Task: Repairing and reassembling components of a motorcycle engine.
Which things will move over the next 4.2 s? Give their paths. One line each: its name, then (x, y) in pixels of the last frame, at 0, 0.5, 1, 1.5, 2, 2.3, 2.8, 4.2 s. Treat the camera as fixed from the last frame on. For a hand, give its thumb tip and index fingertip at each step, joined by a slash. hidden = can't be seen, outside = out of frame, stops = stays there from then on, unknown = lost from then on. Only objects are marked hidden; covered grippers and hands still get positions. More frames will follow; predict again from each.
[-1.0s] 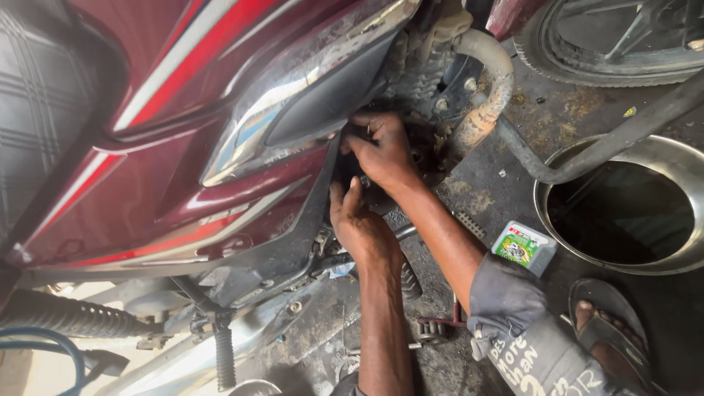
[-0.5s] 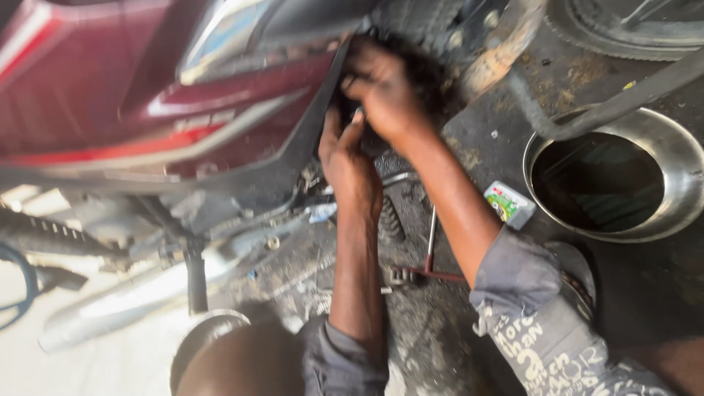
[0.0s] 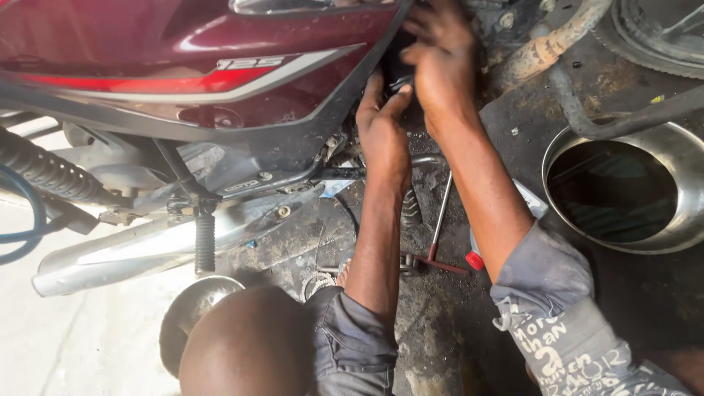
dark metal engine part: (399, 85) (400, 85) (403, 84) (402, 82) (403, 83) (405, 85) (397, 83) (409, 97)
left hand: (404, 90)/(382, 65) (405, 93)/(379, 67) (408, 94)/(383, 66) (407, 93)/(385, 66) (412, 94)/(390, 65) (414, 96)/(390, 66) (410, 93)/(386, 65) (404, 105)/(385, 60)
right hand: (418, 52)/outside (417, 51)/(410, 12) (413, 49)/(407, 11) (418, 39)/(407, 6) (417, 47)/(405, 6) (413, 49)/(399, 14) (386, 39)/(378, 26) (405, 36)/(399, 14)

